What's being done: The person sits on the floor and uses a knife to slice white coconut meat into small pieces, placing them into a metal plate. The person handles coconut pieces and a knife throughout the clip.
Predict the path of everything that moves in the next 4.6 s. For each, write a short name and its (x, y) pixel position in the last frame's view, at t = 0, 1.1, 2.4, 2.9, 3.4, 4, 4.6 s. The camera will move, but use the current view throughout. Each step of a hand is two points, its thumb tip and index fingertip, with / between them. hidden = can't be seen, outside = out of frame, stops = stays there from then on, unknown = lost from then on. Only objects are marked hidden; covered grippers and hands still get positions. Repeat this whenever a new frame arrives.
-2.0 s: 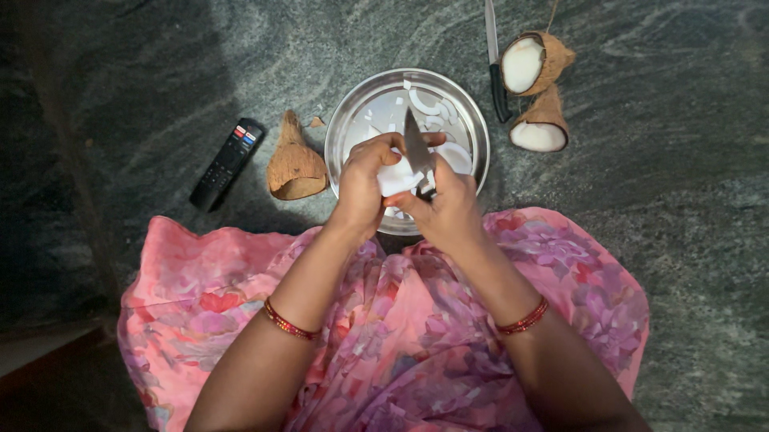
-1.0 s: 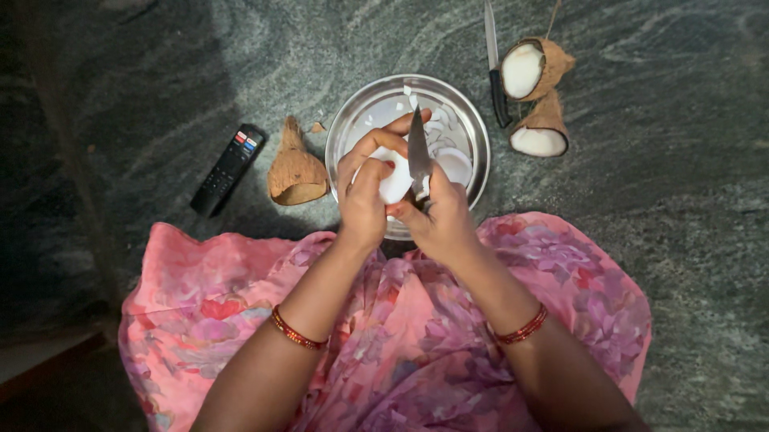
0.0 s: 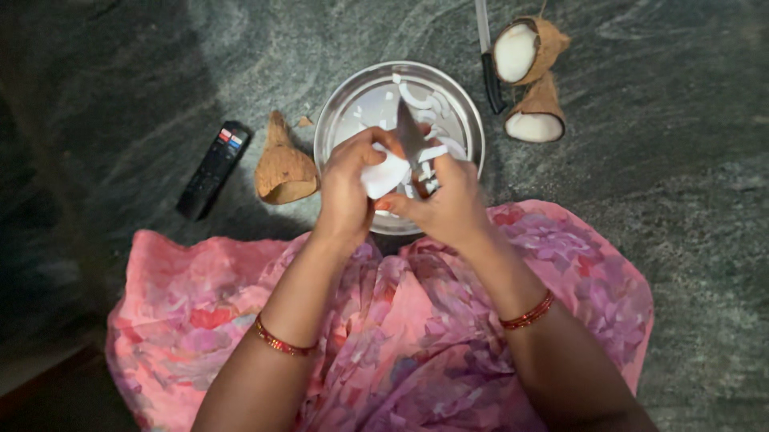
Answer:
knife with red, blue and white handle: (413, 148) (400, 157) (410, 153) (402, 149) (376, 155) (427, 125) (426, 145)
chunk of white coconut meat: (384, 173) (384, 178) (381, 164) (380, 164) (355, 132) (343, 132) (342, 139)
left hand: (377, 154)/(401, 153) (377, 151)/(415, 138) (372, 152)/(394, 143) (375, 153)/(399, 140) (356, 135)/(377, 127) (353, 129)/(342, 107) (344, 125)/(322, 113)
right hand: (377, 202)/(406, 141) (383, 191)/(399, 169) (375, 198)/(404, 160) (376, 197)/(398, 156) (378, 181)/(385, 174) (427, 147)/(436, 155) (417, 159)/(430, 153)

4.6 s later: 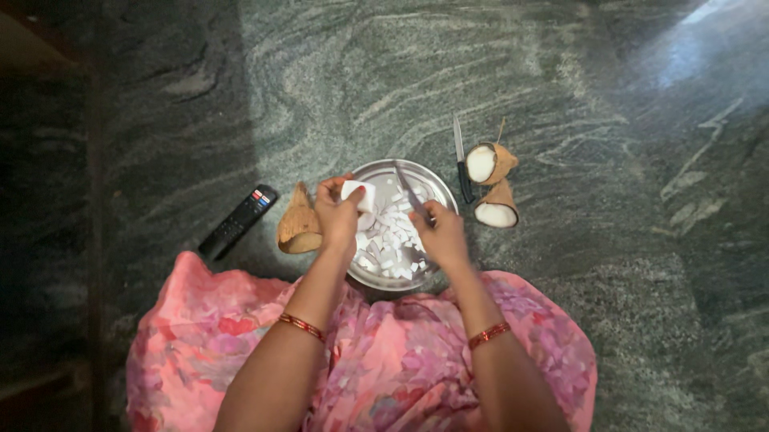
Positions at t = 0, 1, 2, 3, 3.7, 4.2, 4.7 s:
knife with red, blue and white handle: (419, 208) (449, 189) (461, 195) (438, 160) (454, 164) (453, 171) (457, 165)
chunk of white coconut meat: (358, 196) (401, 338) hidden (399, 146) (424, 166) stops
left hand: (361, 186)/(345, 176) (420, 351)/(412, 302) (437, 312)/(450, 290) (393, 124)/(402, 123) (433, 144)/(439, 146) (436, 134)/(440, 141) (431, 134)/(442, 143)
right hand: (412, 217)/(422, 214) (502, 96)/(467, 156) (455, 159)/(454, 197) (443, 162)/(434, 167) (417, 190)/(441, 163) (417, 195)/(452, 185) (422, 191)/(445, 174)

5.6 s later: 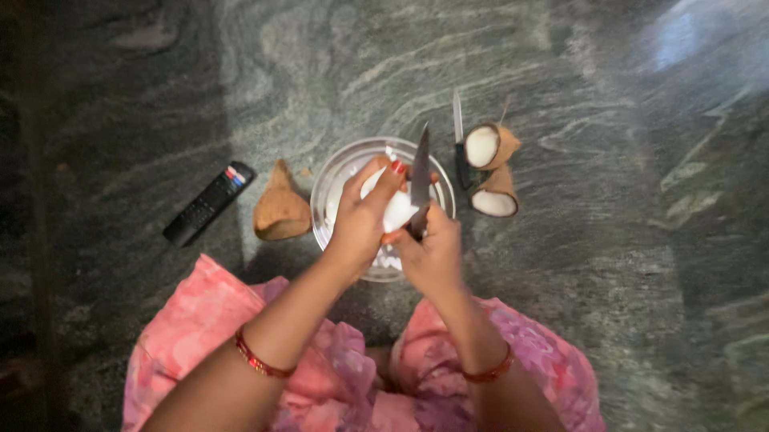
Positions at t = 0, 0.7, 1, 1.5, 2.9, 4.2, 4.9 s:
knife with red, blue and white handle: (419, 199) (408, 198) (424, 196) (412, 195) (427, 196) (430, 213) (423, 218)
chunk of white coconut meat: (393, 204) (381, 187) (393, 197) (388, 197) (356, 168) (395, 203) (395, 205)
left hand: (397, 168)/(412, 178) (388, 159)/(403, 167) (394, 164)/(406, 173) (395, 158)/(413, 162) (372, 158)/(378, 149) (406, 180)/(414, 180) (411, 181)/(424, 179)
right hand: (382, 230)/(399, 207) (386, 221)/(401, 226) (385, 231)/(413, 197) (386, 224)/(399, 205) (413, 215)/(441, 217) (412, 220)/(416, 206) (402, 230)/(425, 225)

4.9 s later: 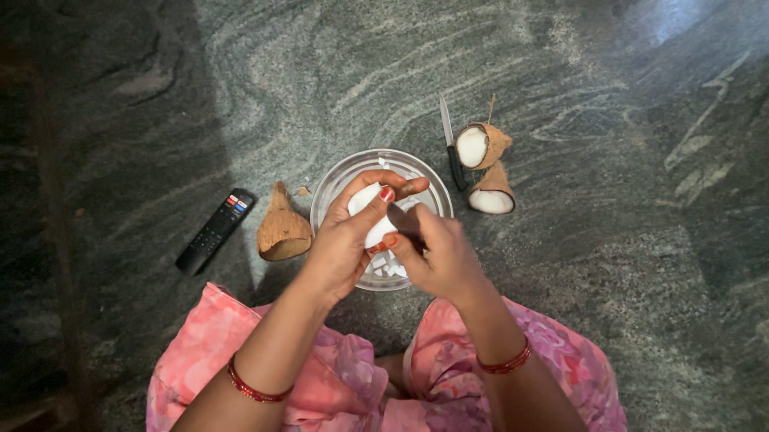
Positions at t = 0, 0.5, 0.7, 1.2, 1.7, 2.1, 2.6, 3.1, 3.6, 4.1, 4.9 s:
knife with red, blue and white handle: (406, 223) (411, 218) (409, 220) (398, 216) (414, 226) (403, 228) (410, 223) (385, 219) (371, 218) (415, 240) (422, 204)
chunk of white coconut meat: (373, 215) (375, 215) (373, 214) (370, 211) (379, 222) (376, 221) (378, 220) (358, 210) (343, 209) (342, 201) (379, 242)
left hand: (384, 190)/(399, 186) (385, 192)/(396, 186) (386, 192)/(394, 188) (383, 189)/(394, 191) (392, 199)/(401, 197) (394, 199)/(401, 199) (393, 199)/(402, 196) (375, 195)/(387, 189) (357, 188)/(363, 184) (351, 182)/(349, 179) (394, 216)/(406, 212)
right hand: (386, 237)/(410, 229) (387, 235)/(414, 225) (387, 236)/(406, 224) (389, 231)/(403, 223) (383, 252)/(414, 228) (378, 252)/(403, 230) (381, 255)/(410, 227) (376, 247)/(384, 229) (374, 241)/(376, 259) (420, 208)/(395, 229) (403, 223)/(400, 210)

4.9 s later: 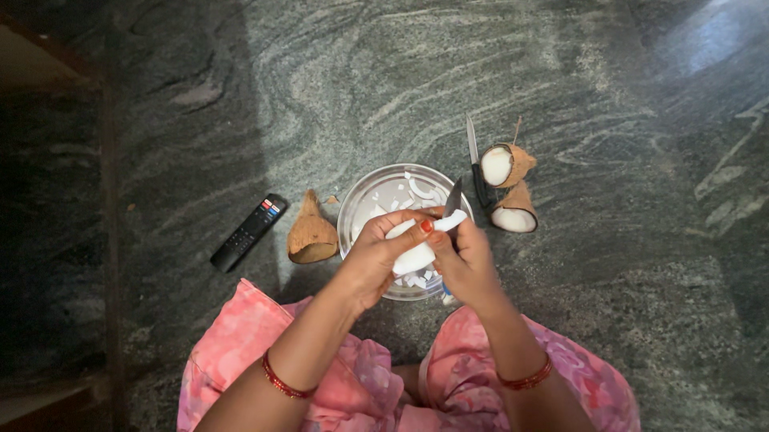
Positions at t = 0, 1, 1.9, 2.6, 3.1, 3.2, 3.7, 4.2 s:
knife with red, blue and white handle: (452, 216) (437, 219) (432, 266) (432, 230) (449, 225) (445, 212) (438, 235) (444, 236)
chunk of white coconut meat: (410, 250) (403, 251) (397, 241) (397, 245) (387, 225) (391, 227) (403, 231) (404, 233)
left hand: (427, 226)/(437, 223) (426, 226)/(423, 231) (410, 219)/(412, 223) (418, 228)/(421, 228) (392, 213)/(405, 208) (394, 209)/(410, 202) (411, 221)/(415, 213) (413, 219)/(417, 211)
right hand: (433, 233)/(430, 221) (429, 237)/(425, 241) (429, 226)/(418, 249) (420, 234)/(409, 217) (425, 231)/(443, 218) (433, 226)/(443, 225) (396, 264)/(434, 240) (399, 264)/(435, 232)

